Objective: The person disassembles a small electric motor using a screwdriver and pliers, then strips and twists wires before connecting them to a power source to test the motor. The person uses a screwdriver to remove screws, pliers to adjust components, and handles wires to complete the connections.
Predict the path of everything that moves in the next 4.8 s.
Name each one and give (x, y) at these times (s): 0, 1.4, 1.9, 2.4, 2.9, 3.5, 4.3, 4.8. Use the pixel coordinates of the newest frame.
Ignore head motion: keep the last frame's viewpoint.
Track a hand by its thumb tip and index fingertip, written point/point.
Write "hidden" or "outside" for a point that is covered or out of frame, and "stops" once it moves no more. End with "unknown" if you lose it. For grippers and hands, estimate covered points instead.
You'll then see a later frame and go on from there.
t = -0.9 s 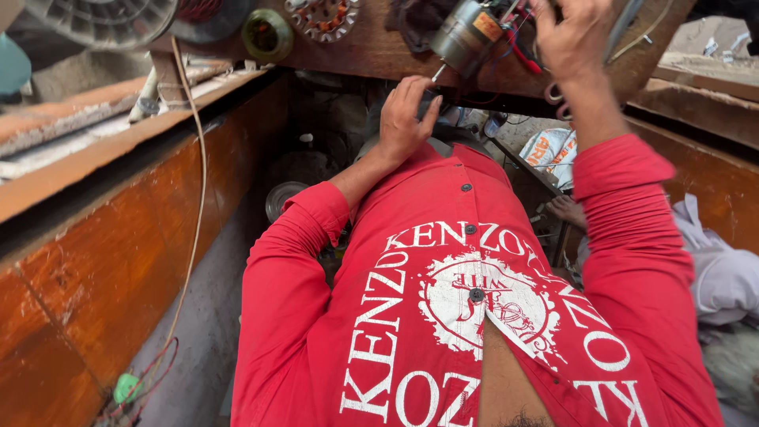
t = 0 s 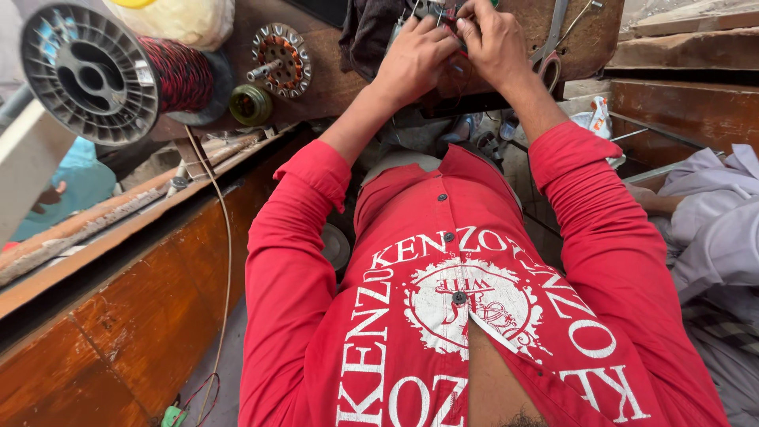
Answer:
small electric motor: (436, 26) (433, 38) (435, 43) (438, 40) (436, 31) (437, 26) (403, 31) (420, 26)
red-handled pliers: (453, 14) (447, 22) (456, 21) (454, 17) (469, 16) (470, 22) (483, 27) (483, 27)
left hand: (450, 57)/(457, 41) (445, 33)/(446, 24) (444, 36)/(449, 22) (445, 38)/(450, 23) (443, 41)/(450, 23) (446, 50)/(427, 0) (415, 47)/(378, 1) (439, 55)/(392, 3)
right hand: (461, 17)/(463, 11) (454, 41)/(451, 30) (461, 33)/(463, 20) (455, 28)/(458, 27) (458, 21)/(454, 33) (479, 13)/(472, 29) (450, 34)/(456, 23) outside

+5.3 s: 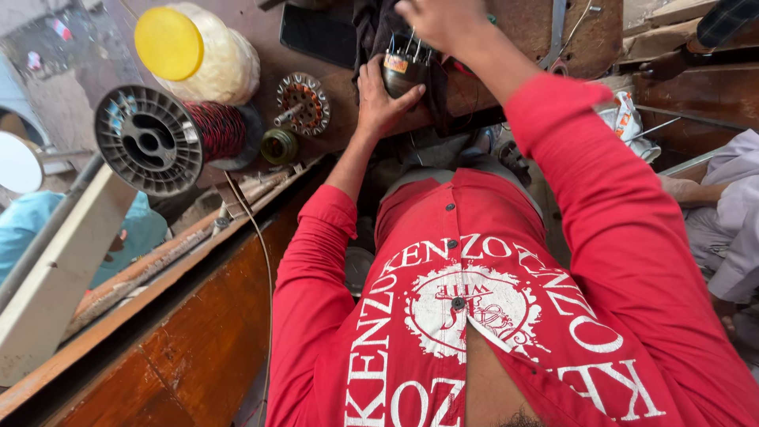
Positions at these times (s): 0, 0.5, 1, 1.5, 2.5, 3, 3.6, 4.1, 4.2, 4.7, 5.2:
small electric motor: (406, 65) (402, 65) (403, 60) (398, 69) (418, 54) (422, 58) (418, 63) (416, 74) (419, 76) (460, 99) (413, 42)
thin dark wire: hidden hidden hidden hidden hidden hidden (460, 75) (479, 81) (489, 93) (495, 132) (477, 120)
left hand: (426, 86)/(384, 46) (422, 87)/(389, 44) (410, 87)/(385, 50) (410, 87)/(378, 47) (419, 90)/(405, 36) (424, 86)/(391, 43) (424, 87)/(385, 46) (420, 100)/(383, 65) (419, 107)/(383, 75) (443, 127)/(432, 76) (440, 40)/(411, 17)

